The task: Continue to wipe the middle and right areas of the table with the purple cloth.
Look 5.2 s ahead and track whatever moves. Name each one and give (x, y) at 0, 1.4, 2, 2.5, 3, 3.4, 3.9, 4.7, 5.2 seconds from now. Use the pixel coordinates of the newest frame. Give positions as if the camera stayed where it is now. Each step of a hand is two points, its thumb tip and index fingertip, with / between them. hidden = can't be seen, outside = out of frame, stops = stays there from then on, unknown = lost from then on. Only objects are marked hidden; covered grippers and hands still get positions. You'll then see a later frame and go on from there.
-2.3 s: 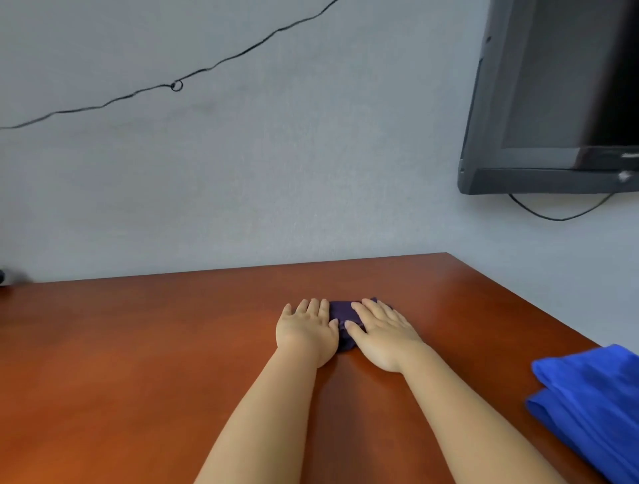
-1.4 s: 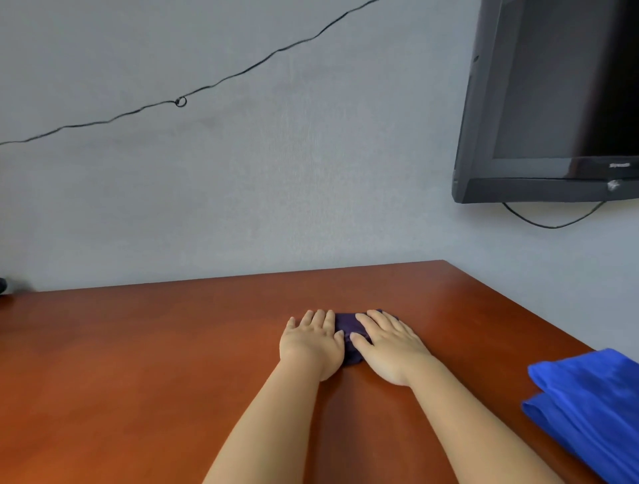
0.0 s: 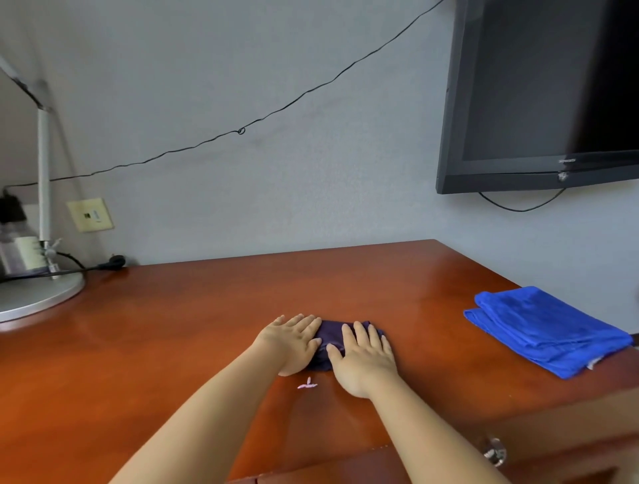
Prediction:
purple cloth: (334, 343) (297, 381) (310, 384) (318, 382) (352, 371) (378, 349) (386, 324) (405, 372) (414, 374)
left hand: (319, 336)/(319, 313) (259, 393)/(262, 398) (289, 392)/(288, 384) (301, 368)/(303, 341) (337, 359)/(330, 331) (367, 336)/(359, 312) (374, 313)/(369, 296) (376, 350)/(368, 359) (385, 366)/(391, 346)
right hand: (331, 341)/(345, 319) (289, 369)/(290, 366) (312, 377)/(308, 343) (322, 363)/(318, 333) (353, 355)/(350, 327) (381, 333)/(376, 308) (388, 311)/(386, 292) (406, 362)/(396, 333) (424, 362)/(426, 351)

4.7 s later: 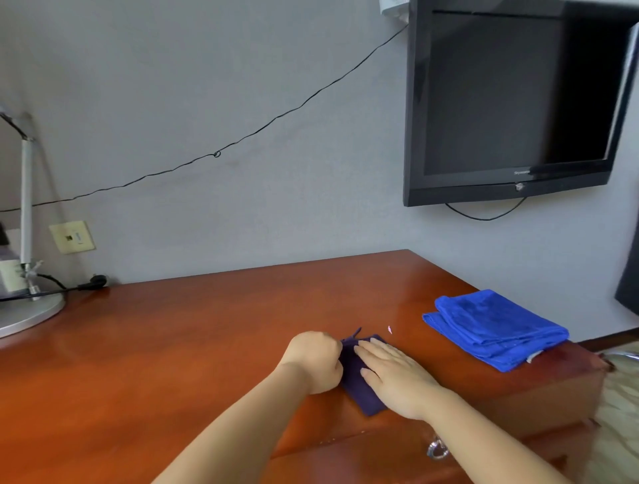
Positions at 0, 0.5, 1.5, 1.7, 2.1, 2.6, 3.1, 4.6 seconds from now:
purple cloth: (360, 373) (368, 374) (386, 358) (380, 342) (364, 320) (367, 347) (364, 343) (357, 322)
small pink scrap: (389, 329) (389, 329) (390, 330) (386, 318) (368, 300) stops
left hand: (333, 354)/(326, 363) (341, 368)/(349, 350) (373, 353)/(368, 333) (367, 339)/(363, 321) (353, 321)/(347, 303) (352, 349)/(346, 323) (348, 348)/(344, 322) (342, 325)/(336, 315)
right hand: (361, 363)/(354, 338) (375, 362)/(380, 352) (401, 351)/(408, 332) (394, 335)/(397, 318) (376, 314)/(378, 298) (379, 341)/(383, 323) (372, 339)/(379, 319) (364, 316)/(370, 300)

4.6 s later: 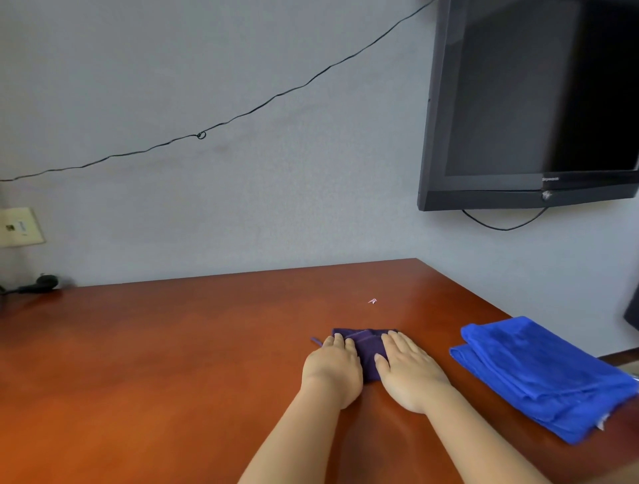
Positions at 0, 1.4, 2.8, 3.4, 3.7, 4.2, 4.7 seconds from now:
purple cloth: (366, 352) (356, 313) (351, 287) (350, 282) (349, 275) (347, 281) (342, 280)
small pink scrap: (372, 300) (372, 300) (372, 300) (360, 261) stops
left hand: (348, 356)/(340, 341) (343, 315)/(335, 303) (340, 287)/(336, 277) (341, 281)/(336, 271) (340, 274)/(335, 269) (333, 281)/(328, 284) (326, 280)/(323, 283)
right hand: (377, 348)/(383, 325) (364, 309)/(370, 294) (358, 283)/(364, 272) (356, 278)/(362, 268) (355, 271)/(360, 262) (354, 277)/(358, 268) (350, 278)/(359, 272)

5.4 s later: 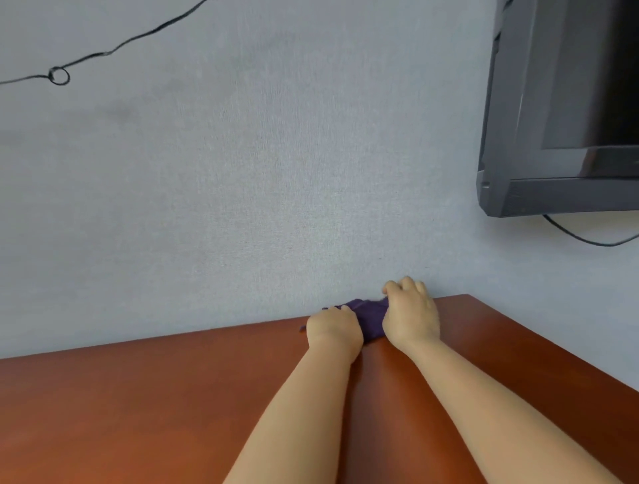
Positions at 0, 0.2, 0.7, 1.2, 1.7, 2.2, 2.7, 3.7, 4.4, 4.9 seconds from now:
purple cloth: (368, 320) (365, 319) (377, 355) (387, 388) (380, 331) (380, 321) (415, 406) outside hidden hidden
left hand: (343, 322)/(338, 302) (345, 322)/(339, 310) (352, 357)/(345, 340) (372, 387)/(355, 377) (365, 327)/(354, 322) (365, 321)/(355, 317) (396, 408)/(375, 380) outside unknown
right hand: (396, 303)/(384, 284) (382, 311)/(368, 293) (399, 346)/(387, 325) (402, 385)/(403, 351) (389, 325)/(392, 306) (391, 316)/(392, 298) (431, 407)/(432, 364) outside unknown

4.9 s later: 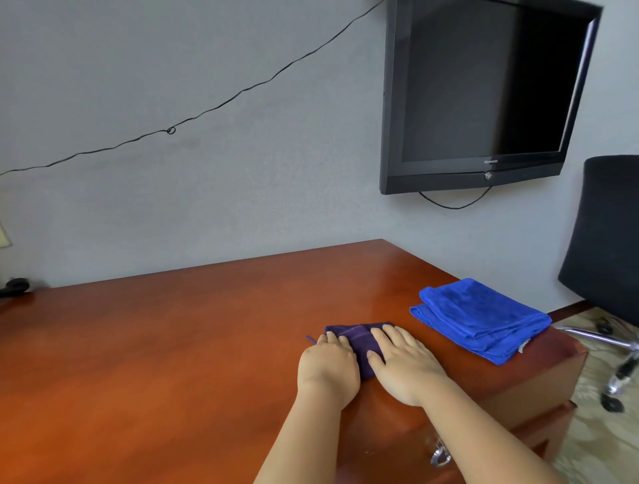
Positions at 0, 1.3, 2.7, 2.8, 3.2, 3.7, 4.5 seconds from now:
purple cloth: (360, 348) (356, 268) (369, 251) (373, 255) (374, 250) (373, 244) (389, 259)
left hand: (348, 349)/(338, 330) (346, 266)/(340, 263) (359, 251)/(353, 249) (364, 253)/(357, 250) (366, 248)/(360, 247) (364, 243)/(360, 244) (383, 257)/(376, 258)
right hand: (369, 345)/(373, 320) (360, 264)/(364, 254) (373, 247)/(375, 239) (378, 250)/(381, 242) (379, 246)/(381, 239) (378, 241)/(379, 235) (396, 257)/(401, 249)

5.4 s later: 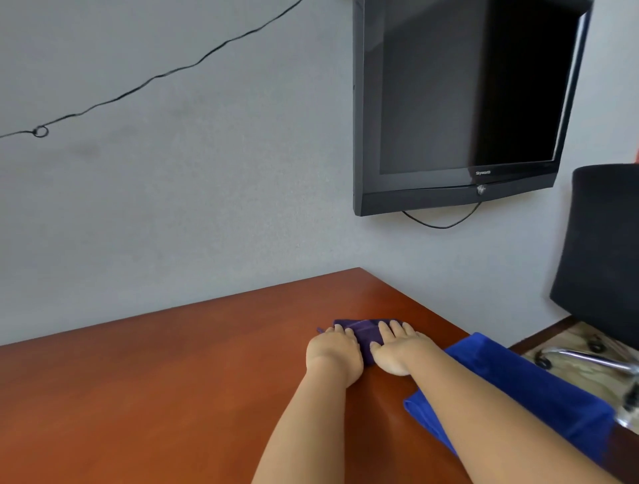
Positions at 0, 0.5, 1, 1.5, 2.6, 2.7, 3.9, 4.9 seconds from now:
purple cloth: (365, 339) (356, 304) (356, 332) (339, 419) (331, 440) (330, 414) (380, 337) outside
left hand: (350, 344)/(343, 328) (346, 304)/(339, 300) (343, 338)/(336, 325) (319, 432)/(310, 395) (312, 453)/(299, 409) (313, 425)/(301, 389) (366, 340)/(354, 328) outside
right hand: (374, 339)/(382, 318) (364, 300)/(372, 287) (366, 328)/(374, 311) (354, 419)/(362, 378) (343, 440)/(350, 392) (341, 412)/(348, 372) (390, 335)/(394, 314) (251, 480)/(249, 427)

